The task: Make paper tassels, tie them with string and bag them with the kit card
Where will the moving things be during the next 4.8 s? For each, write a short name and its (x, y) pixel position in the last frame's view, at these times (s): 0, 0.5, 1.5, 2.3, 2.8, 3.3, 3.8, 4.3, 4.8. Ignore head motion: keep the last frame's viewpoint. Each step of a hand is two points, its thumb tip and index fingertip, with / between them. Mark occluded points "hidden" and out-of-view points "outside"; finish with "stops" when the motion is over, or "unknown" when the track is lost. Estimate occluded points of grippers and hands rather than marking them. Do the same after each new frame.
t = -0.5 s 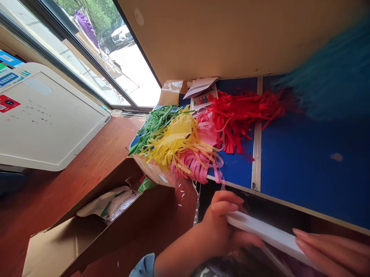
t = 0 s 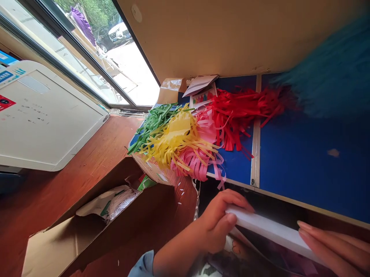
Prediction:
white folded kit card pack with tassels: (273, 237) (288, 235) (277, 225) (296, 238) (317, 247) (317, 247) (348, 262) (361, 273) outside
left hand: (236, 218)/(248, 208) (239, 226)/(257, 224) (233, 223)/(234, 212) (246, 231)/(241, 217) (299, 271)/(305, 238) (268, 242)/(294, 244) (328, 265)/(355, 254) (330, 274)/outside outside

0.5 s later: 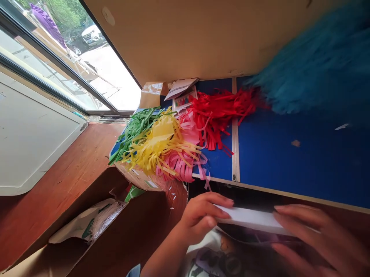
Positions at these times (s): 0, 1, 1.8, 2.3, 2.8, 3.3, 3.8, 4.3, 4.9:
white folded kit card pack with tassels: (257, 225) (251, 217) (266, 226) (281, 231) (280, 231) (304, 240) (312, 247) (318, 256) (310, 249)
left hand: (216, 224)/(233, 219) (213, 222)/(214, 211) (224, 228)/(220, 215) (266, 257)/(271, 225) (243, 235)/(263, 232) (289, 246)/(308, 231) (290, 253)/(321, 249) (295, 272)/(316, 260) outside/(307, 272)

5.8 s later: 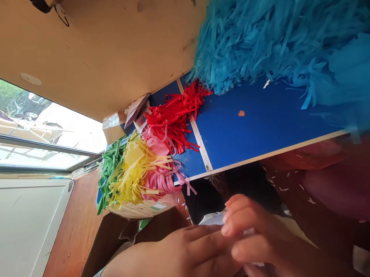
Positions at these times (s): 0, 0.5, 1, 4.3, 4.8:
white folded kit card pack with tassels: (247, 234) (224, 230) (224, 226) (200, 242) (202, 241)
left hand: outside/(244, 254) (195, 258)/(199, 233) (199, 255)/(198, 234) (184, 263)/(183, 253) (177, 263)/(176, 255)
right hand: (250, 241)/(243, 261) (256, 225)/(252, 230) (261, 227)/(255, 223) unknown

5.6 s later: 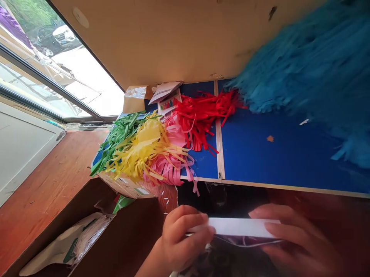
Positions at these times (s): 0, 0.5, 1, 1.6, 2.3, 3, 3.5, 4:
white folded kit card pack with tassels: (238, 230) (242, 228) (239, 227) (240, 231) (246, 232) (236, 225) (228, 216) (228, 219)
left hand: (207, 236)/(213, 231) (212, 231)/(217, 230) (208, 231)/(215, 230) (205, 235)/(215, 234) (203, 239)/(215, 237) (206, 230)/(214, 223) (201, 253)/(182, 195) (200, 234)/(199, 216)
right hand: (267, 237)/(265, 231) (271, 235)/(270, 233) (266, 229)/(266, 232) (272, 243)/(273, 237) (270, 242)/(266, 225) (264, 233)/(264, 218) (253, 233)/(249, 200) (262, 227)/(257, 220)

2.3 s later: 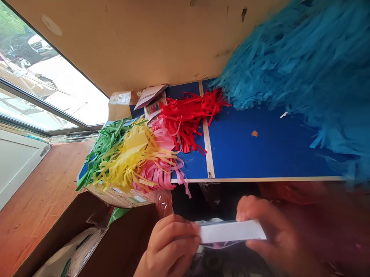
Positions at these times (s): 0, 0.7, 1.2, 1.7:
white folded kit card pack with tassels: (229, 232) (221, 226) (215, 217) (214, 221)
left hand: (190, 245)/(200, 242) (192, 235)/(199, 227) (186, 261)/(166, 202) (186, 241)/(184, 222)
right hand: (250, 239)/(247, 223) (247, 231)/(245, 215) (242, 231)/(235, 198) (247, 224)/(241, 217)

